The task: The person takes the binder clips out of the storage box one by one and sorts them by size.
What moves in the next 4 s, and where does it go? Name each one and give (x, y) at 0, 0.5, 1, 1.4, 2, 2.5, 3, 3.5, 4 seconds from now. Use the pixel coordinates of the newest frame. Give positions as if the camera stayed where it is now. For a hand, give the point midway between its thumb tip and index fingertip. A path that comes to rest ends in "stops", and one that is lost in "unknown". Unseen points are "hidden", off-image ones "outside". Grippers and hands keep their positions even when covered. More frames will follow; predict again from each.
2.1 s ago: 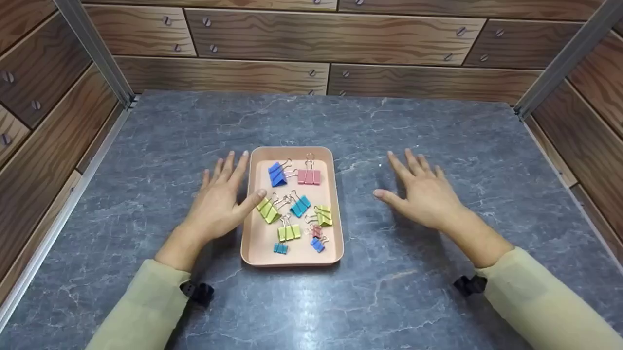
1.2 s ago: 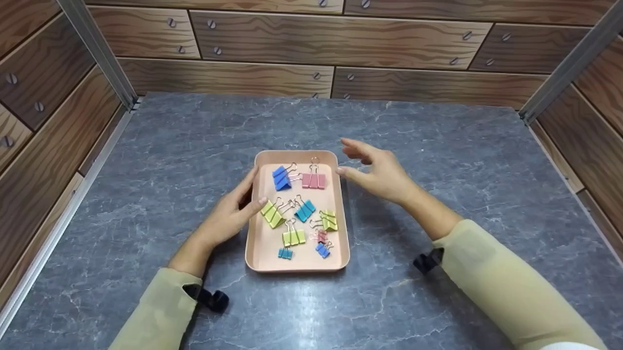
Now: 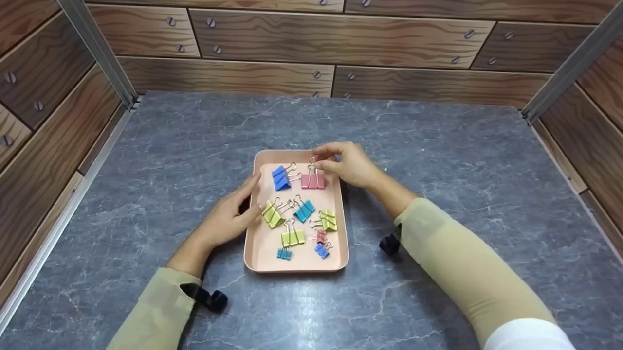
large pink binder clip: (312, 180) (312, 181) (313, 176) (327, 157) (361, 159) (358, 163) stops
right hand: (322, 165) (321, 167) (321, 161) (339, 142) (372, 145) (370, 150) stops

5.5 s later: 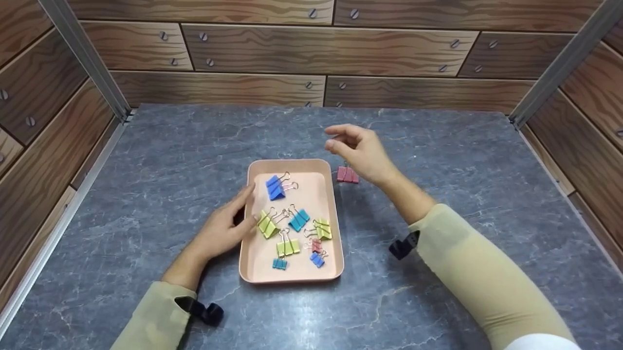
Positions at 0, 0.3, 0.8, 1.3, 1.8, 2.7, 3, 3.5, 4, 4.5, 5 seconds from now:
large blue binder clip: (275, 188) (275, 188) (275, 188) (275, 188) (275, 188) (275, 187) (275, 188) (278, 192) (280, 193) (281, 187) (296, 174)
right hand: (335, 145) (320, 151) (303, 165) (299, 170) (296, 177) (294, 180) (294, 180) (297, 179) (297, 179) (298, 173) (313, 160)

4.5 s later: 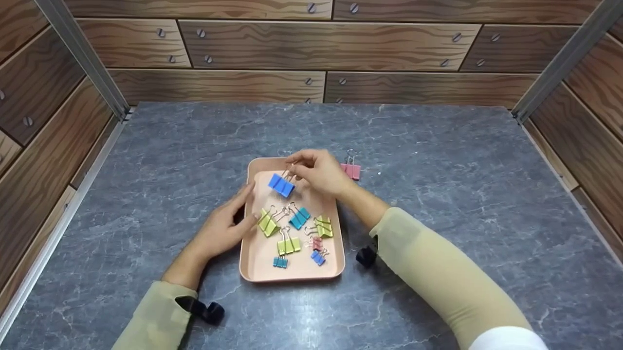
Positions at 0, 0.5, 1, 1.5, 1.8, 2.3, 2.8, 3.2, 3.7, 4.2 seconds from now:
large blue binder clip: (281, 185) (297, 172) (332, 158) (361, 156) (372, 160) (376, 166) (376, 169) (376, 170) stops
right hand: (299, 171) (313, 157) (347, 144) (375, 140) (383, 143) (386, 150) (386, 153) stops

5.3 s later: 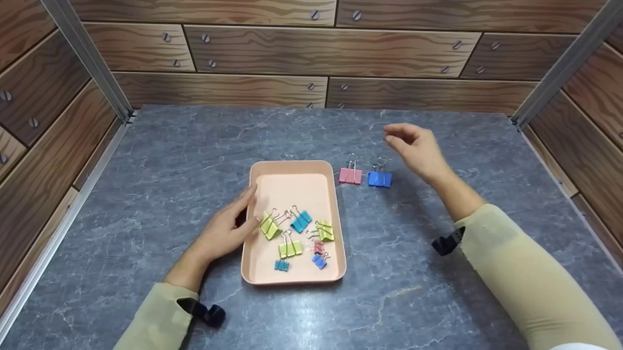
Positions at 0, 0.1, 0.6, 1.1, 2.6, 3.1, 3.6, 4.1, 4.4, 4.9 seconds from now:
large yellow-green binder clip: (270, 226) (270, 226) (270, 226) (270, 226) (270, 226) (269, 227) (270, 225) (273, 209) (280, 191) (332, 164)
right hand: (392, 141) (385, 139) (328, 157) (293, 183) (281, 216) (280, 217) (283, 214) (289, 195) (295, 178) (343, 151)

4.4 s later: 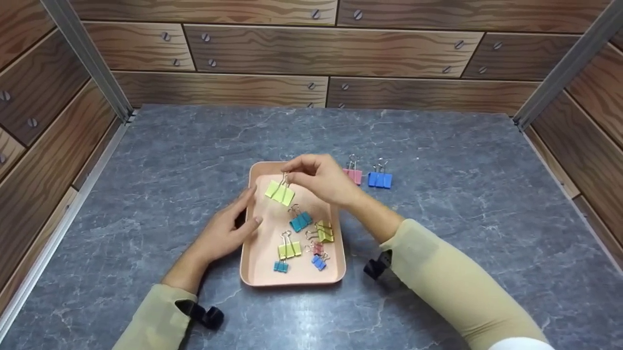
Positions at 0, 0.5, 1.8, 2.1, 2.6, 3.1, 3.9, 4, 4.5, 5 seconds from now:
large yellow-green binder clip: (279, 193) (332, 166) (414, 174) (414, 177) (413, 179) stops
right hand: (295, 179) (344, 153) (423, 161) (421, 165) (421, 168) (421, 169) (422, 164) (424, 160) (410, 143) (359, 151)

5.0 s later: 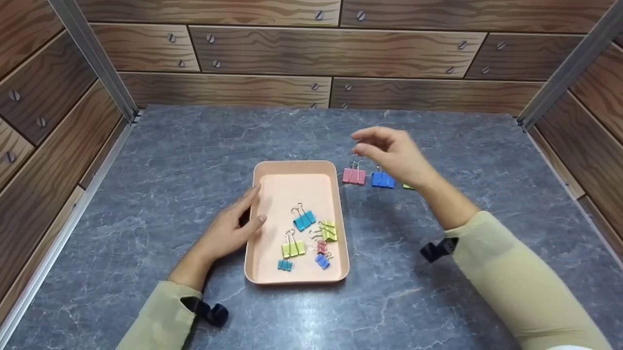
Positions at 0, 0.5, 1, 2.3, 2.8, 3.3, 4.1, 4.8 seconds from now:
medium teal binder clip: (304, 221) (304, 221) (304, 221) (304, 221) (305, 221) (301, 214) (339, 177) (360, 187)
right hand: (362, 150) (331, 166) (315, 181) (305, 209) (305, 211) (306, 204) (348, 166) (368, 177)

